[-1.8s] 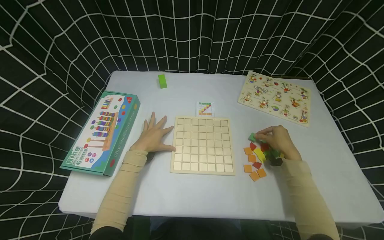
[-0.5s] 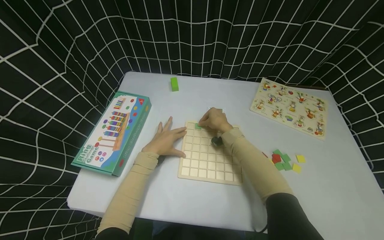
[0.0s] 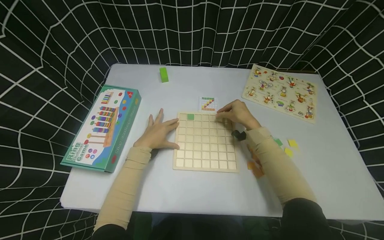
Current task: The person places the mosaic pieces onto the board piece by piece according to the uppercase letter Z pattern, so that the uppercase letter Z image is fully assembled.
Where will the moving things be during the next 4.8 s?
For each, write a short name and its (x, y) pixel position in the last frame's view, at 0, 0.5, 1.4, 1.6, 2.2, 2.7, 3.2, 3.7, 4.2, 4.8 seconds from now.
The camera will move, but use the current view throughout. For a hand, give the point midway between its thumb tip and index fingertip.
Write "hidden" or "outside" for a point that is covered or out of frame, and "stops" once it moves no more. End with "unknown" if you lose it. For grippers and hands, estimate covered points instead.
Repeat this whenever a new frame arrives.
green square tile: hidden hidden (269, 136) (255, 126) (204, 118) (198, 119) stops
right hand: (222, 115) (267, 128) (274, 137) (259, 124) (208, 115) (201, 117) (212, 115) (257, 123) (282, 141) (279, 136)

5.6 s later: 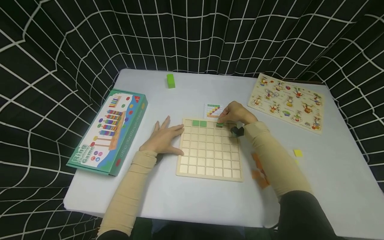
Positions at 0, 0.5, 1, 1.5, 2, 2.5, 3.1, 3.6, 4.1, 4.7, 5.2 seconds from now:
green square tile: (220, 125) (211, 125) stops
green square tile: (286, 161) (286, 161) (286, 161) (286, 161) (286, 161) (286, 161) (286, 162) (285, 159) (250, 133) (218, 126) (218, 125)
right hand: (223, 121) (214, 124) (222, 119) (254, 128) (284, 148) (291, 161) (290, 163) (288, 158) (252, 131) (221, 124) (225, 123)

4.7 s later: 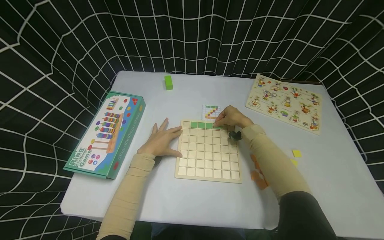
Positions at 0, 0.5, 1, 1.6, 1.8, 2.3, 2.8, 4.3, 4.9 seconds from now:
green square tile: (276, 162) (276, 162) (276, 162) (276, 162) (276, 162) (275, 162) (277, 164) (223, 127) (224, 126)
right hand: (219, 125) (223, 124) (250, 133) (278, 152) (284, 159) (282, 162) (284, 164) (231, 125) (232, 124)

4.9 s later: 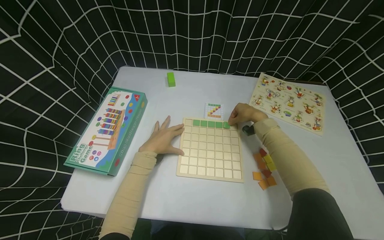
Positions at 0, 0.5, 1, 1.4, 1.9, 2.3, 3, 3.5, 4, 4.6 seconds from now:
red quarter-circle tile: (274, 154) (274, 154) (274, 154) (274, 153) (273, 153) (268, 144) (229, 132) stops
right hand: (234, 123) (236, 123) (263, 138) (279, 151) (280, 156) (273, 144) (234, 128) (228, 132) (234, 132) (269, 143)

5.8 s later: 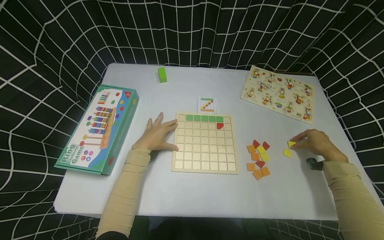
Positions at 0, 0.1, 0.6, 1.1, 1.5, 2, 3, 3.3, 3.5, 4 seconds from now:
yellow square tile: (291, 144) (290, 145) (263, 132) (235, 126) (217, 124) (212, 125) stops
right hand: (298, 144) (298, 143) (270, 129) (240, 124) (222, 121) (217, 125) (253, 134) (263, 140) (262, 143) (258, 143)

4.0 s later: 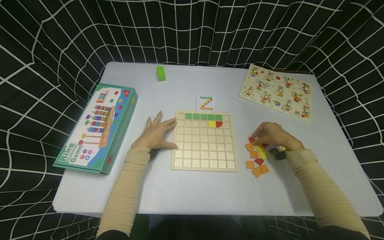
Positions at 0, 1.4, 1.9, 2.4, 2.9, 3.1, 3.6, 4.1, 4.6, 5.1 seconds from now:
red quarter-circle tile: (252, 139) (227, 129) (211, 131) stops
right hand: (257, 141) (232, 128) (215, 130) (212, 131) (213, 131) (214, 131) (214, 133) (228, 131) (259, 139) (264, 147)

